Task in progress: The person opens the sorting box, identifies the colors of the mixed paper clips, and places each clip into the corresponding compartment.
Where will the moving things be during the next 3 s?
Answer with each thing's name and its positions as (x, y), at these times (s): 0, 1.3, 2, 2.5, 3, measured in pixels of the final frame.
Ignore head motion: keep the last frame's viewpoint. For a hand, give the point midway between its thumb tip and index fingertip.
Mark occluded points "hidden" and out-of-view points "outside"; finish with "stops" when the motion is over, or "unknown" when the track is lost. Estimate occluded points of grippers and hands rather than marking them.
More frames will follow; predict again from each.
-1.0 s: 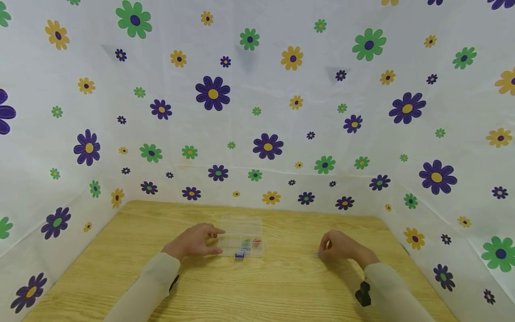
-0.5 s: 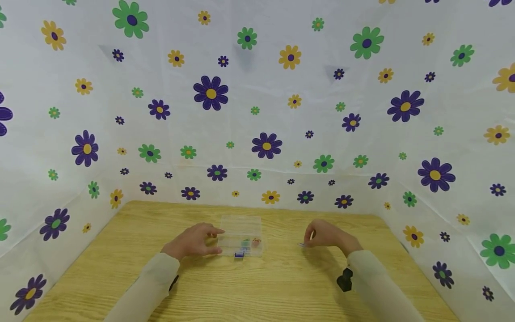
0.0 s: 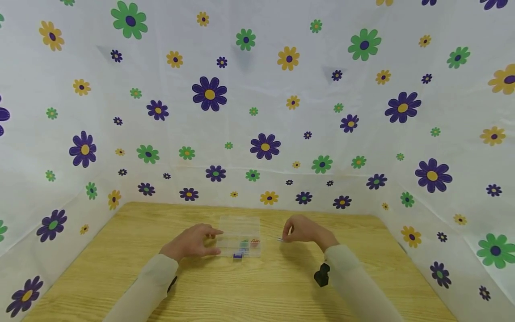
blue paper clip: (281, 240) (249, 243) (246, 247) hidden hidden
right hand: (284, 238) (254, 240) (251, 242) stops

